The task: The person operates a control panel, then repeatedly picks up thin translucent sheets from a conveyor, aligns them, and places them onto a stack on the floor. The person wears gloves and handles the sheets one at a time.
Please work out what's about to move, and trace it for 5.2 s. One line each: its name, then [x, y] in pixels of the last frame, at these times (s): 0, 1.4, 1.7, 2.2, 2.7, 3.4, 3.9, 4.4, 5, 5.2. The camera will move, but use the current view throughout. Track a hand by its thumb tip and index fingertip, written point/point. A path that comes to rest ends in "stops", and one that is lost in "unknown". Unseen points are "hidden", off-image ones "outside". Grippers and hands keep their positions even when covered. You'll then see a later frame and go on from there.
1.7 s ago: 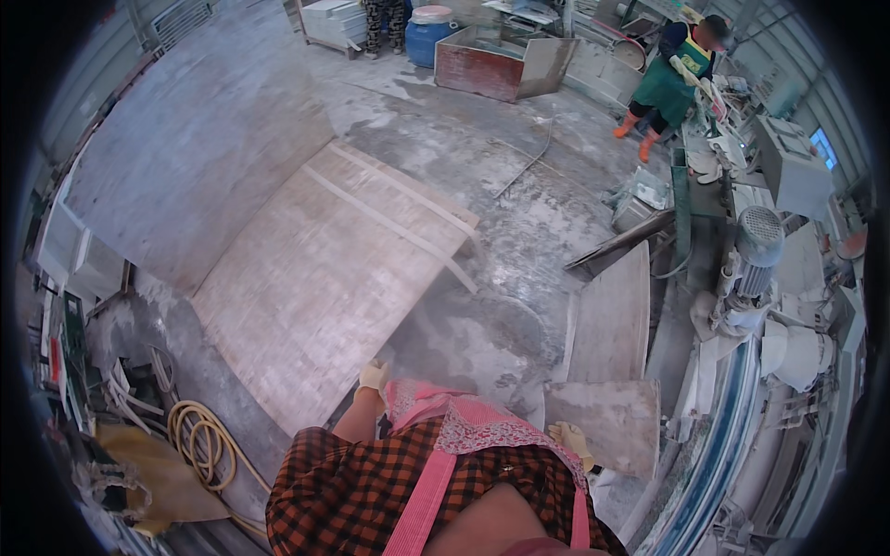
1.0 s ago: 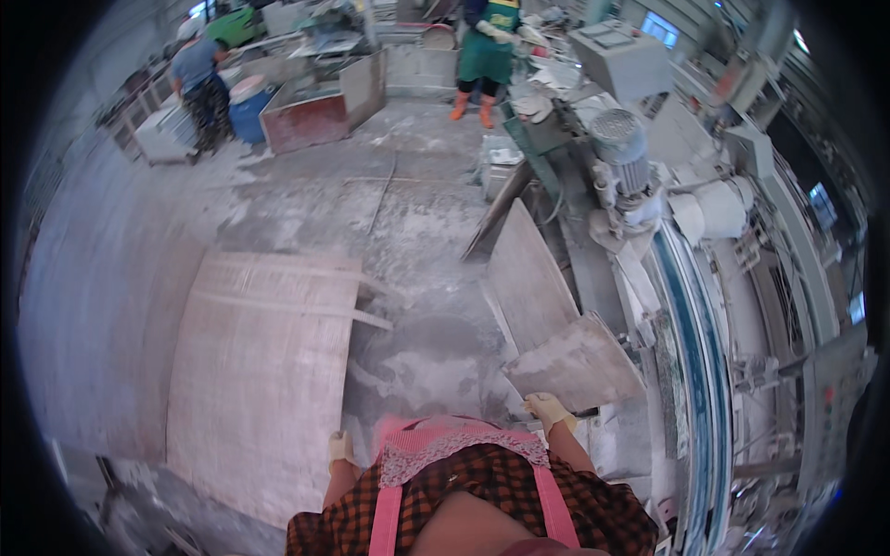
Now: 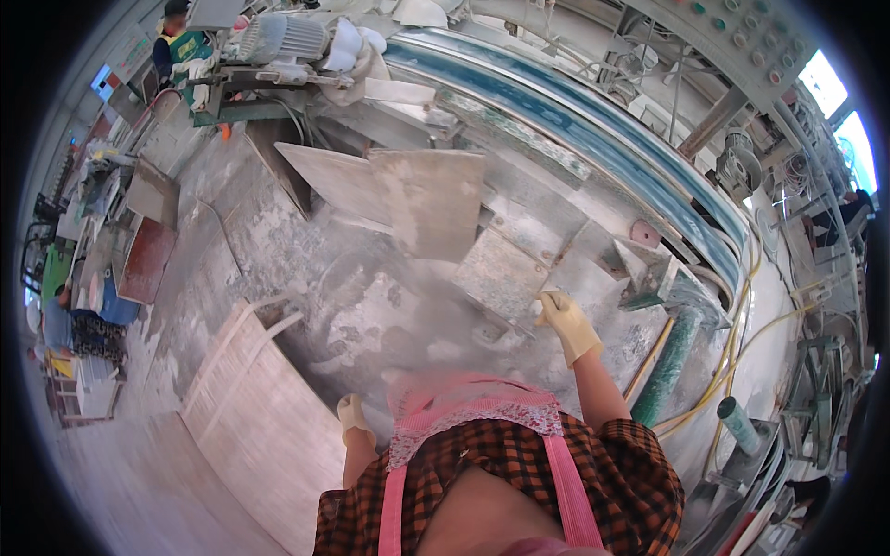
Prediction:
left hand: [355, 397]/[356, 397] [415, 365]/[414, 368] [412, 353]/[411, 357] [409, 331]/[408, 334] [412, 337]/[413, 341] [411, 325]/[412, 331] [412, 316]/[412, 323] [420, 305]/[422, 310] [415, 311]/[414, 315] [422, 304]/[421, 309]
right hand: [541, 302]/[537, 306] outside outside outside outside outside/[733, 8] [761, 22]/[763, 26] [788, 52]/[795, 72] [795, 45]/[798, 61] [793, 43]/[800, 60]

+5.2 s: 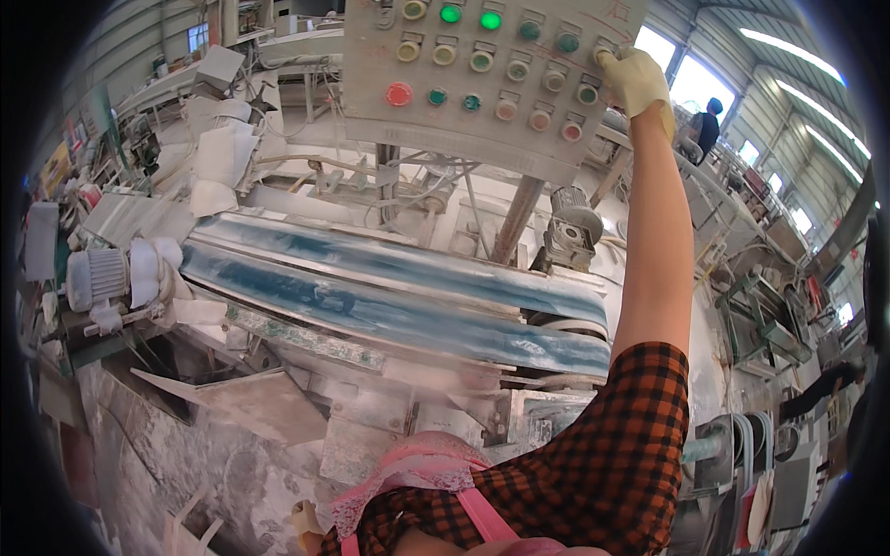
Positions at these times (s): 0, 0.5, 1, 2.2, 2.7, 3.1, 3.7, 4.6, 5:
right hand: [599, 52]/[612, 71] outside outside outside outside outside outside outside outside

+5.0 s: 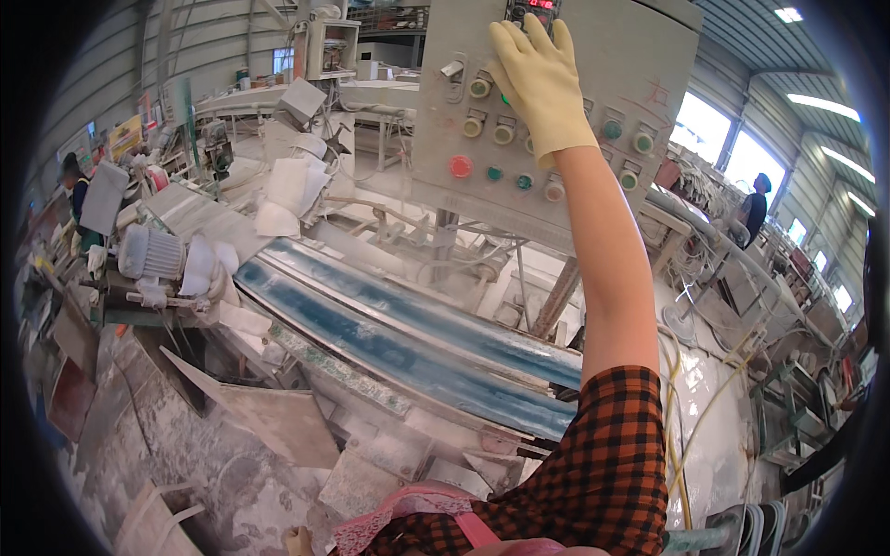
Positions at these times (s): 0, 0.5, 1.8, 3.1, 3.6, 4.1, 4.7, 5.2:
left hand: [300, 521]/[303, 523] [299, 525]/[299, 526] [311, 550]/[313, 551] stops
right hand: [497, 58]/[495, 27] [493, 49]/[495, 17] [461, 399]/[456, 388] [464, 383]/[475, 388] [465, 383]/[477, 387] [470, 383]/[480, 384] [473, 385]/[482, 386] [474, 388]/[485, 393]

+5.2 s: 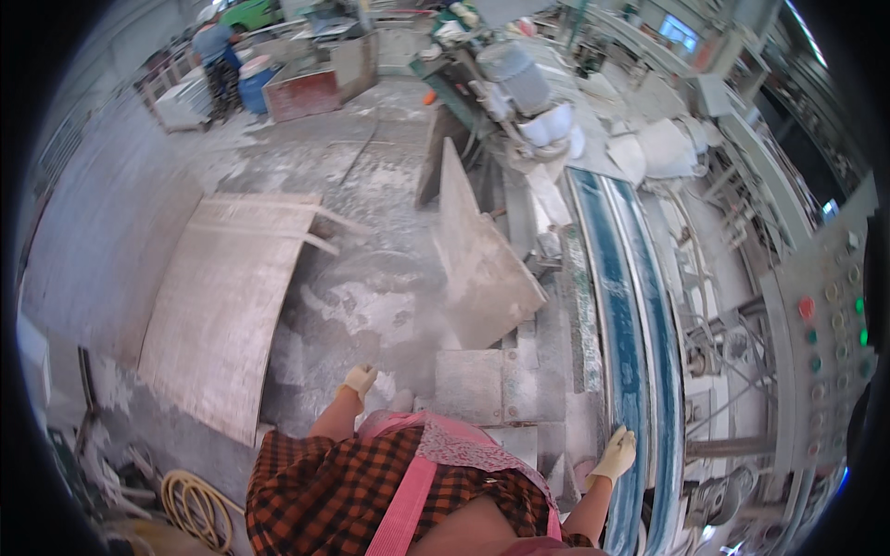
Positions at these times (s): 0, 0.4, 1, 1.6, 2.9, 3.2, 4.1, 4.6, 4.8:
left hand: [376, 371]/[375, 374] [373, 368]/[372, 370] [371, 367]/[369, 369] [372, 367]/[371, 368] [378, 365]/[375, 367] [378, 364]/[375, 367] [523, 216]/[518, 212] [541, 190]/[536, 185] [541, 187]/[539, 182]
right hand: [624, 428]/[621, 439] [622, 430]/[619, 439] [621, 433]/[620, 441] [622, 434]/[621, 442] [622, 442]/[623, 447] [622, 444]/[622, 449] [561, 283]/[565, 264] stops

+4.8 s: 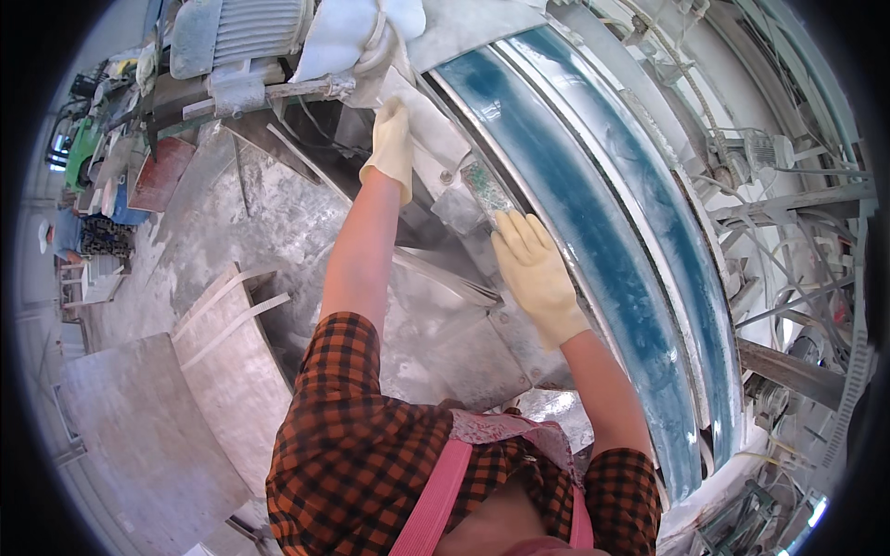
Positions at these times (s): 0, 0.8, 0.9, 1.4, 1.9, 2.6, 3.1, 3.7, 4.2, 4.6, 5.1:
left hand: [404, 106]/[400, 96] [429, 93]/[393, 101] [424, 89]/[390, 100] [420, 87]/[393, 92] [419, 85]/[414, 94] [423, 113]/[423, 121] [458, 126]/[457, 138] [371, 302]/[374, 292] [365, 480]/[369, 484] [344, 424]/[355, 425] [374, 371]/[376, 367]
right hand: [508, 261]/[498, 233] [506, 268]/[497, 242] [507, 266]/[497, 241] [509, 271]/[498, 243] [509, 266]/[498, 244] [508, 268]/[500, 244] [507, 266]/[499, 243] [508, 254]/[500, 234] [500, 288]/[499, 276] [574, 387]/[575, 374] [591, 407]/[593, 401]

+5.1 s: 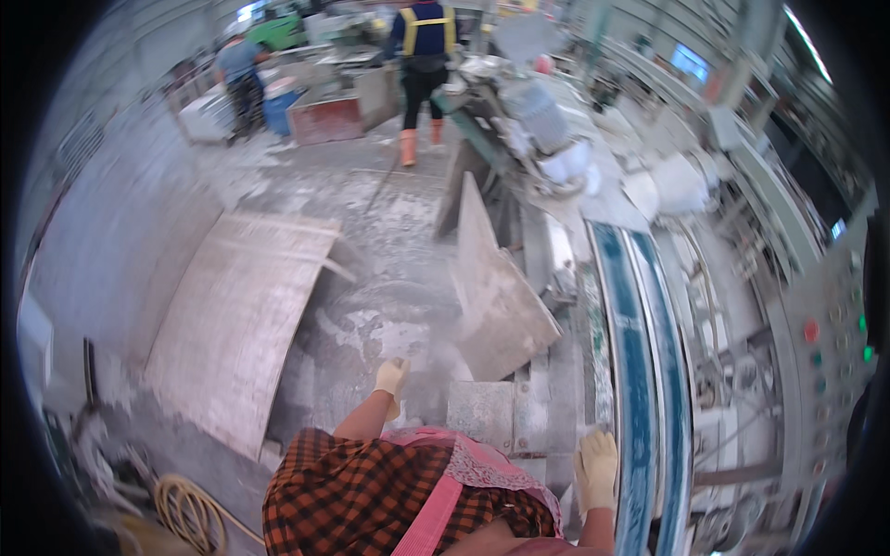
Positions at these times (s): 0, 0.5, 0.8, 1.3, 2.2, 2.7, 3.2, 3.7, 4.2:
left hand: [406, 361]/[402, 364] [354, 392]/[353, 399] [367, 380]/[368, 388] [365, 384]/[364, 390] [349, 386]/[347, 396] [373, 363]/[371, 370] [553, 240]/[561, 233] [639, 242]/[640, 233] [647, 244]/[646, 243]
right hand: [579, 452]/[582, 446] [586, 427]/[592, 428] [586, 416]/[593, 413] [587, 416]/[591, 395] [568, 415]/[584, 391] [578, 394]/[591, 373] [620, 331]/[637, 323] [631, 324]/[639, 311] [631, 328]/[638, 312]

